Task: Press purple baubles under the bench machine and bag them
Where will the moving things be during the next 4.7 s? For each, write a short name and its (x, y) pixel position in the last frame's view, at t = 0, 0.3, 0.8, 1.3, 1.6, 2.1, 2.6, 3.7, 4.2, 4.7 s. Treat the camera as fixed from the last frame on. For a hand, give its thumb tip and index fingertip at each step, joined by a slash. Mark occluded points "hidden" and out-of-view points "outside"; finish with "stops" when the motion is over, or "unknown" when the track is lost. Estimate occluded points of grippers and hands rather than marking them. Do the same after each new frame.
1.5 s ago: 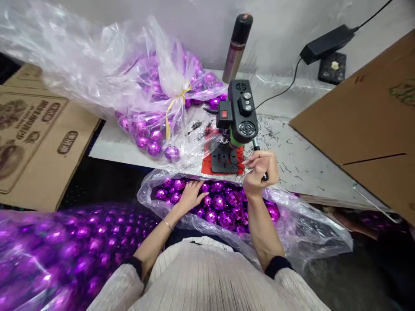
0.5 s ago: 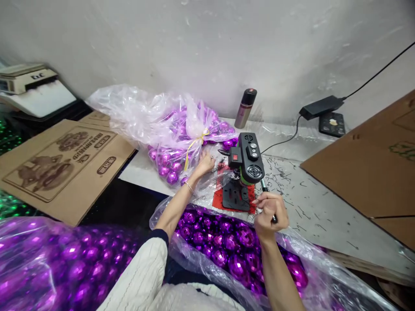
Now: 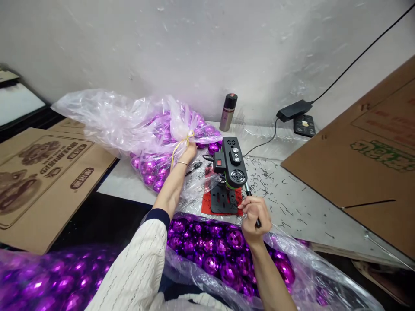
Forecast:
shiny purple bauble: hidden hidden (212, 195) (219, 190) (223, 193) (225, 192) (225, 193) (225, 194) hidden hidden

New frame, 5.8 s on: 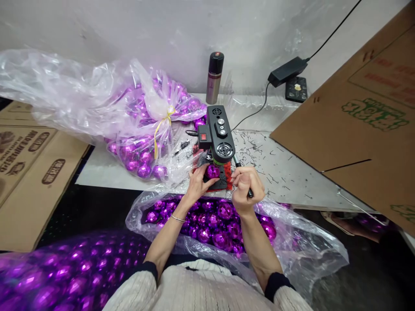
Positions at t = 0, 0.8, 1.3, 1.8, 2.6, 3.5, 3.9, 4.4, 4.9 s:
shiny purple bauble: (160, 172) (160, 172) (160, 172) (160, 172) (160, 172) (164, 167) (189, 174) (197, 174) (205, 167)
left hand: (218, 178)/(211, 165) (221, 177)/(212, 163) (220, 177)/(212, 164) (220, 177)/(212, 163) (205, 215)/(204, 196) (170, 172)/(168, 159) (189, 172)/(191, 161) (190, 170)/(194, 165) (211, 170)/(203, 161)
right hand: (240, 175)/(232, 185) (237, 185)/(227, 190) (237, 187)/(227, 190) (236, 189)/(227, 191) (238, 179)/(231, 189) (238, 179)/(230, 188) (237, 180)/(229, 188) (237, 181)/(229, 188) (243, 167)/(235, 179)

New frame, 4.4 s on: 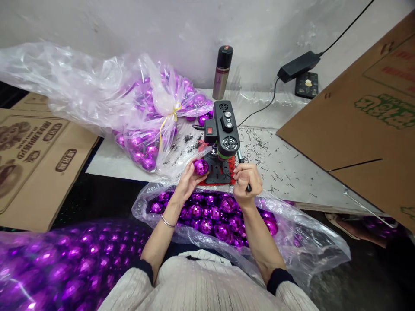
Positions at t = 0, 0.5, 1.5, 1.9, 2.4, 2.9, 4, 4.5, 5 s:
black-handled press lever: (244, 171) (251, 165) (243, 171) (242, 173) (241, 173) (239, 173) (245, 173) stops
shiny purple bauble: (201, 168) (210, 161) (219, 166) (219, 166) (219, 167) (219, 165) hidden hidden hidden
shiny purple bauble: (204, 120) (204, 120) (204, 120) (204, 120) (204, 120) (204, 120) (204, 120) (206, 120) (193, 125)
left hand: (195, 164)/(198, 159) (215, 165)/(207, 156) (224, 171)/(217, 159) (223, 172)/(217, 159) (223, 172)/(217, 160) (223, 171)/(218, 159) (198, 174)/(203, 170) (211, 119)/(207, 119) (199, 124)/(195, 118)
right hand: (241, 173)/(233, 181) (248, 159)/(239, 171) (241, 175)/(233, 181) (239, 179)/(231, 182) (240, 180)/(231, 182) (237, 181)/(229, 184) (243, 172)/(234, 181) stops

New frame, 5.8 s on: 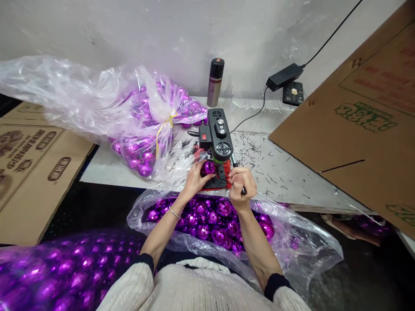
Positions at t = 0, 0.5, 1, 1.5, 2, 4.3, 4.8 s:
shiny purple bauble: hidden hidden hidden hidden hidden (192, 135) (188, 164)
left hand: (215, 174)/(209, 161) (220, 178)/(213, 162) (221, 178)/(213, 163) (222, 179)/(214, 164) (220, 178)/(213, 163) (190, 131)/(194, 134) (190, 164)/(188, 156)
right hand: (236, 176)/(229, 184) (237, 176)/(230, 184) (234, 182)/(226, 186) (234, 184)/(226, 188) (232, 185)/(224, 189) (236, 177)/(229, 186) (237, 174)/(229, 185)

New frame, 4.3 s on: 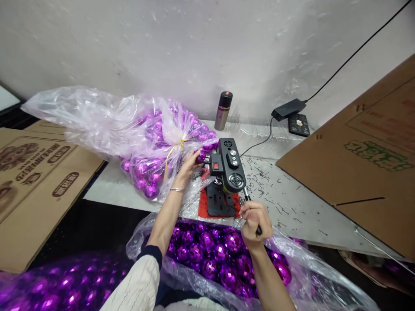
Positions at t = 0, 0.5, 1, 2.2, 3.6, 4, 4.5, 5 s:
shiny purple bauble: (200, 157) (195, 188) (201, 193) (222, 194) (223, 195) (222, 196) (212, 225) hidden
left hand: (199, 153)/(202, 156) (198, 188)/(195, 179) (204, 195)/(199, 184) (226, 202)/(219, 186) (226, 204)/(220, 187) (226, 203)/(220, 187) (214, 233)/(211, 213) (197, 210)/(193, 215)
right hand: (249, 211)/(242, 220) (252, 209)/(242, 219) (253, 208)/(243, 219) (255, 205)/(246, 216) (248, 217)/(238, 220) (245, 217)/(236, 220) (255, 207)/(244, 216) (252, 208)/(242, 218)

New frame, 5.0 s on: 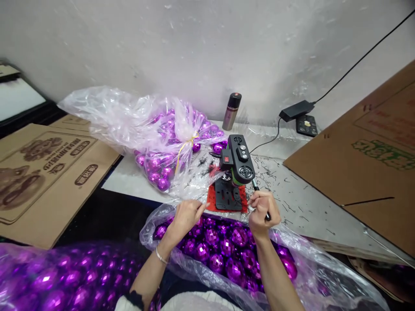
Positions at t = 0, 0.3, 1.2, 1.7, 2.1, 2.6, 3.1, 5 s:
shiny purple bauble: (195, 147) (195, 146) (220, 187) (227, 189) (229, 189) (230, 190) (229, 190) hidden
left hand: (205, 202)/(200, 207) (201, 153)/(201, 143) (223, 189)/(218, 181) (230, 196)/(227, 182) stops
right hand: (260, 198)/(250, 207) (258, 199)/(250, 208) (264, 192)/(255, 202) (264, 194)/(255, 204) (261, 196)/(253, 205) (255, 207)/(246, 209) (255, 208)/(245, 210) (261, 198)/(251, 207)

